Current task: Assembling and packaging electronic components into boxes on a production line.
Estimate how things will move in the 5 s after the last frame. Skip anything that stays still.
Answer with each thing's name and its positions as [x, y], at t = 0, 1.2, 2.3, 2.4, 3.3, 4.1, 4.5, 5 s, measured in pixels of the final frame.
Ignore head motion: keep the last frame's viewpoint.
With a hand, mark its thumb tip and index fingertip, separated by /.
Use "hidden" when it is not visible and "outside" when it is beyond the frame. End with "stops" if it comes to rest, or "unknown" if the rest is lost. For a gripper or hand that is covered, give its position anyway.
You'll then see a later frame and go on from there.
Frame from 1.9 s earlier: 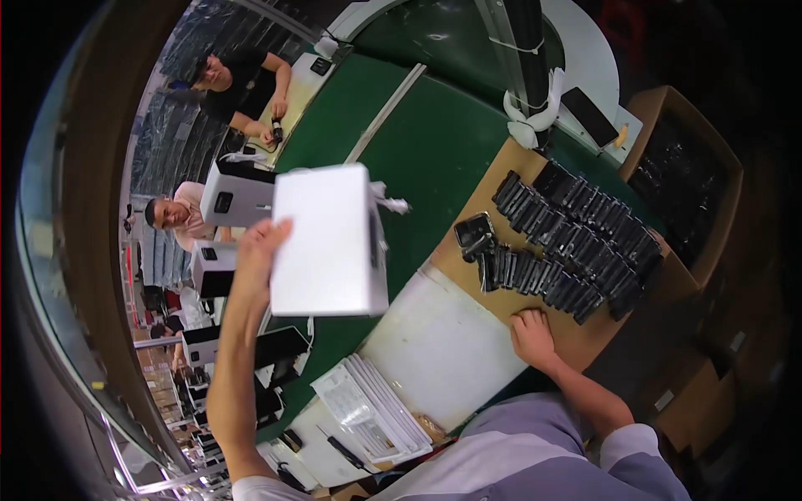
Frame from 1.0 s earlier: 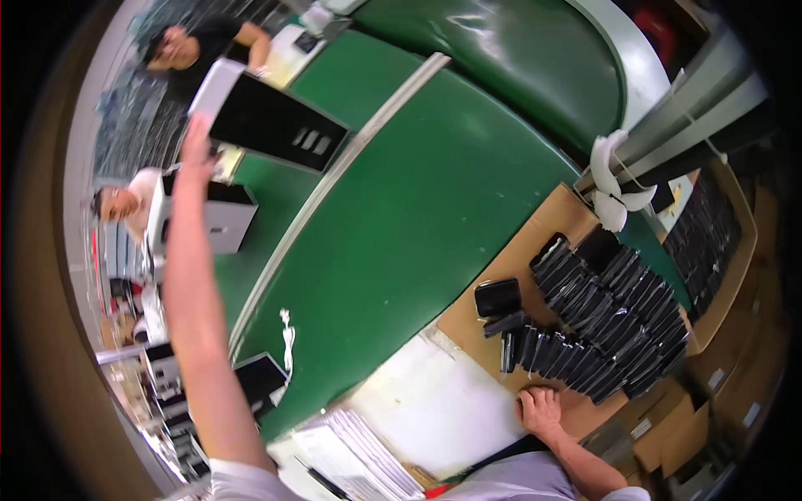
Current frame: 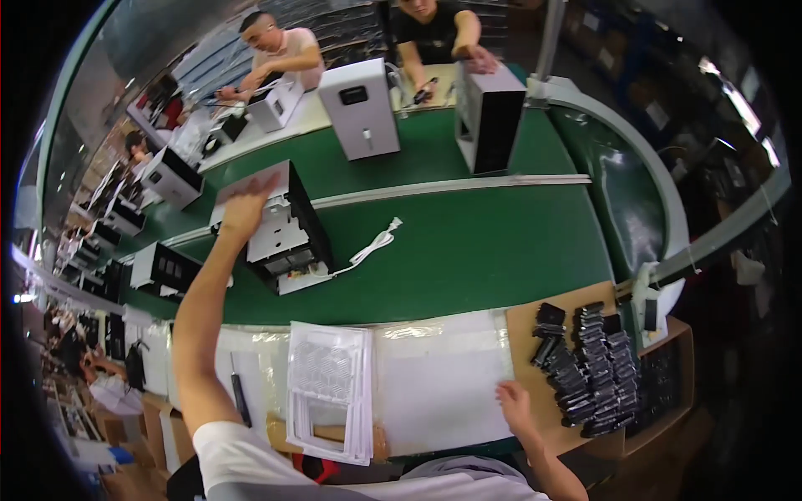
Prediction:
white and black appliance: [278, 228] [459, 381] [482, 402] [482, 402] [482, 402] [482, 402] [482, 402] [481, 393]
white vented cover panel: [327, 388] [327, 388] [388, 376] [457, 400] [488, 400] [471, 392] stops
left hand: [249, 209]/[272, 175] [464, 328]/[478, 307] [336, 477]/[331, 456] [357, 492]/[356, 468] [448, 334]/[449, 322] [441, 325]/[441, 317] [460, 325]/[468, 307] [465, 321]/[469, 302]
right hand: [500, 389]/[497, 387] [511, 393]/[517, 380] [545, 392]/[583, 348] [564, 401]/[613, 343] [505, 453]/[488, 464] [486, 449]/[471, 462] [479, 455]/[471, 466] [396, 438]/[410, 406]

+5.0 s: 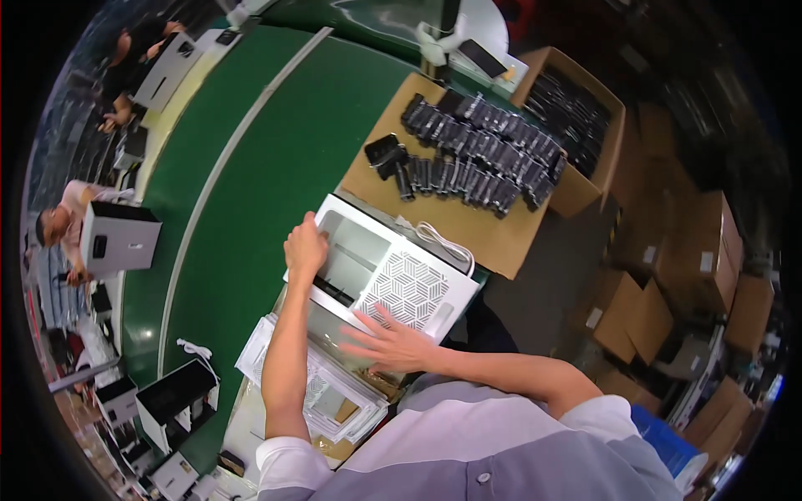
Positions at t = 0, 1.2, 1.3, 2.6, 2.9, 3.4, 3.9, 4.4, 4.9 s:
white and black appliance: [388, 273] [386, 272] [388, 271] [348, 286] stops
white vented cover panel: [382, 273] [364, 287] [366, 286] hidden hidden hidden hidden hidden hidden
black OWAAE display panel: hidden [497, 208] [496, 207] [516, 257] [517, 261] [541, 257] [542, 273] [501, 247] [481, 250]
left hand: [323, 235]/[312, 219] [438, 333]/[423, 339] [438, 333]/[422, 340] [494, 247]/[487, 234] [483, 248]/[480, 256] [522, 277]/[496, 226] [531, 276]/[526, 270] [490, 264]/[485, 258] [478, 270]/[470, 264]
right hand: [371, 374]/[345, 343] [504, 217]/[503, 223] [503, 214]/[501, 219] [541, 247]/[525, 258] [540, 246]/[533, 260] [546, 230]/[517, 240] [535, 248]/[522, 259] [526, 280]/[542, 249] [512, 248]/[521, 242]

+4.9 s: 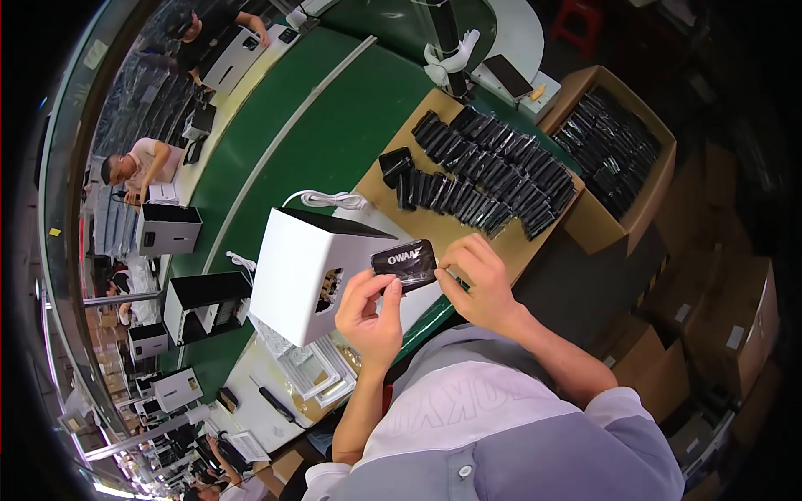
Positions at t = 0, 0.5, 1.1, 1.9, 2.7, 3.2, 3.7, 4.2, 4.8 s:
white and black appliance: [316, 274] [316, 274] [316, 274] [316, 274] [316, 274] [318, 273] [325, 289] stops
black OWAAE display panel: [405, 267] [414, 269] [428, 284] [434, 291] [432, 254] [435, 273] [380, 283] [352, 283] [350, 284]
left hand: [398, 284]/[389, 277] [399, 284]/[374, 257] [410, 297]/[395, 272] [418, 303]/[404, 274] [418, 290]/[424, 275] [271, 265]/[261, 258] [275, 282]/[290, 287] [280, 273]/[273, 261] [287, 278]/[270, 259]
right hand: [445, 272]/[450, 268] [441, 279]/[443, 259] [460, 253]/[455, 251] [459, 285]/[457, 282] [444, 255]/[440, 264] [448, 264]/[452, 274] [380, 279]/[393, 288] [353, 282]/[367, 289] [350, 285]/[365, 286]

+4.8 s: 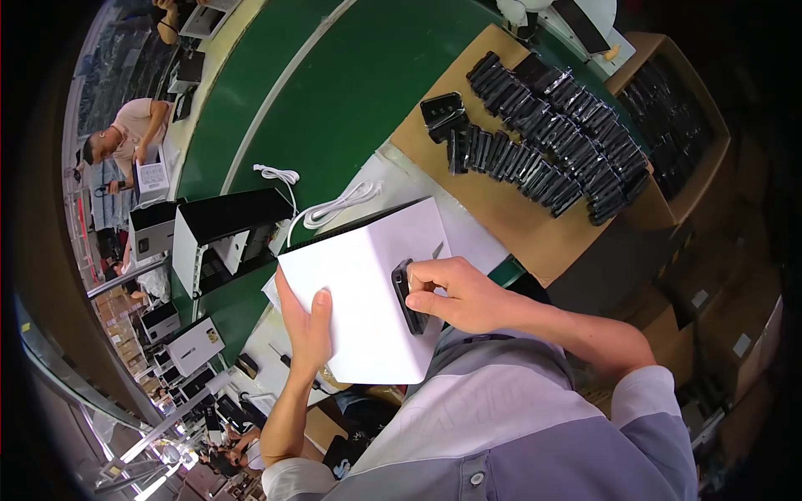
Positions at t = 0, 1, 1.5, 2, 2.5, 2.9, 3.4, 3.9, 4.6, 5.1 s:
white and black appliance: [363, 293] [366, 297] [379, 250] outside outside [247, 22] stops
white and black appliance: [228, 240] [228, 240] [228, 240] [228, 240] [228, 240] [228, 240] [218, 199] [245, 290] [392, 248] [383, 258]
white vented cover panel: [330, 328] [330, 328] [330, 328] [330, 328] [330, 328] [330, 328] [330, 328] [330, 328] [330, 328] [328, 302]
black OWAAE display panel: [410, 297] [410, 294] [447, 254] [290, 20] outside hidden hidden hidden hidden hidden
left hand: [323, 289]/[293, 255] [326, 287]/[293, 255] [333, 248]/[334, 247] outside outside [307, 70]/[288, 38] [203, 217]/[191, 180] [178, 262]/[171, 210] [331, 220]/[319, 199] [359, 331]/[350, 331]
right hand: [410, 300]/[428, 299] [431, 325]/[438, 317] [495, 226]/[498, 221] [489, 229]/[491, 221] [492, 240]/[494, 232] [495, 233]/[498, 224] [485, 232]/[486, 225] [430, 188]/[411, 209] [493, 218]/[485, 200] [512, 241]/[506, 228]

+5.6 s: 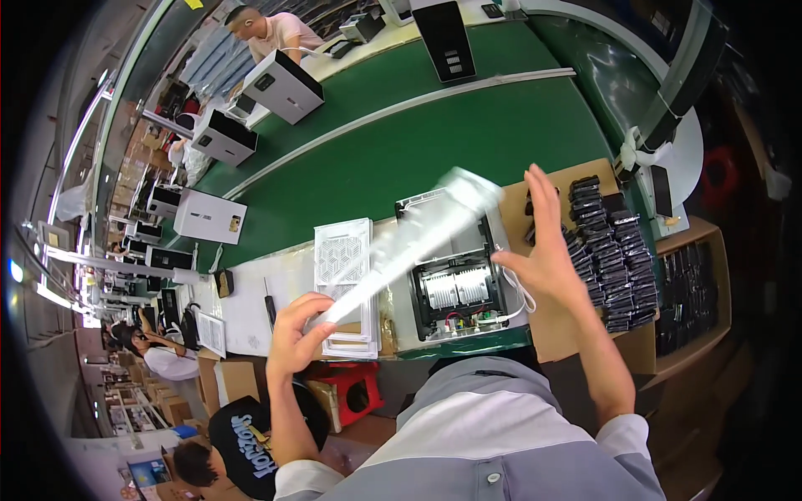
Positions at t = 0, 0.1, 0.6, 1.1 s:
white vented cover panel: [407, 248] [445, 280] [475, 274] [458, 266]
left hand: [332, 317]/[331, 302] [337, 310]/[343, 290] [411, 222]/[415, 209] [422, 202]/[421, 194]
right hand: [505, 251]/[531, 180] [518, 269]/[528, 207] [531, 334]/[523, 329] [483, 329]/[470, 352]

